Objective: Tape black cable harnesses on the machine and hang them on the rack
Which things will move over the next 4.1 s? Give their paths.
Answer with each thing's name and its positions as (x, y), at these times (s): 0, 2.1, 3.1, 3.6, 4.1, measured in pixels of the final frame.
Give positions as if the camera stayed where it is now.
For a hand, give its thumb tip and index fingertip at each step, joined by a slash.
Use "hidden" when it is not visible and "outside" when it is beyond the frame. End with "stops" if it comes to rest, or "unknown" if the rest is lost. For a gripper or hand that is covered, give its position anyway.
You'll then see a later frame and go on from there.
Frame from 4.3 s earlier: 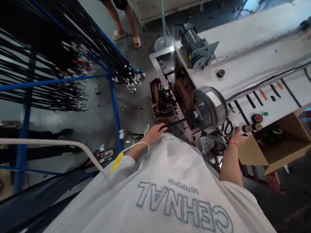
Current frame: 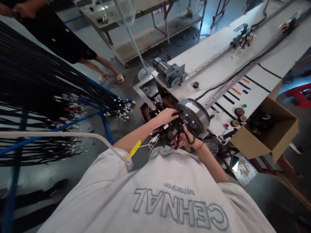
black cable harness with coloured connectors: (187, 135) (184, 128) (183, 125) (120, 179) outside
left hand: (178, 116)/(177, 116) (176, 134)/(173, 142) (187, 130)/(183, 136) (105, 205)/(130, 197) unknown
right hand: (185, 127)/(178, 142) (184, 126)/(184, 128) unknown

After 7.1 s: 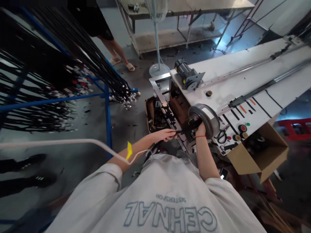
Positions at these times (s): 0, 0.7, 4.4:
black cable harness with coloured connectors: (180, 132) (187, 121) (186, 128)
left hand: (177, 134)/(177, 138) (184, 125)/(186, 127) (184, 128)/(181, 131)
right hand: (202, 116)/(197, 120) (193, 128)/(194, 128) (228, 138)/(234, 146)

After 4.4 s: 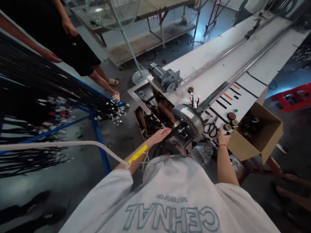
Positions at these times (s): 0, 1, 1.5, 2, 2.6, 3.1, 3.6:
black cable harness with coloured connectors: (174, 130) (174, 128) (168, 135) (171, 138) (166, 138) stops
left hand: (171, 131)/(170, 134) (172, 132)/(170, 138) (165, 138)/(165, 144) (169, 142)/(168, 146) (160, 146)/(157, 137) (162, 146)/(163, 140) (165, 144)/(165, 139)
right hand: (220, 129)/(229, 134) (222, 128)/(228, 134) (222, 128)/(228, 135) (227, 128)/(227, 134) stops

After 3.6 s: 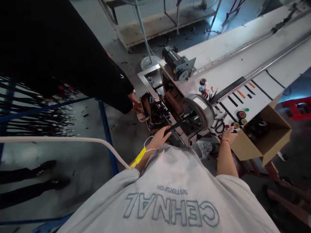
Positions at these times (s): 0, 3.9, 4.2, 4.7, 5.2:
left hand: (170, 133)/(170, 128) (175, 127)/(173, 128) (177, 126)/(174, 130) (166, 135)/(165, 138) (173, 131)/(173, 136)
right hand: (233, 127)/(233, 132) (225, 125)/(234, 127) (227, 126)/(232, 131) stops

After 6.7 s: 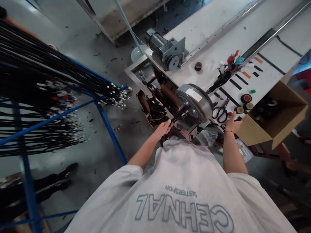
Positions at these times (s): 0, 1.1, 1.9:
black cable harness with coloured connectors: (177, 117) (171, 124) (169, 126)
left hand: (172, 119)/(171, 127) (163, 133)/(163, 137) (167, 138)/(163, 140)

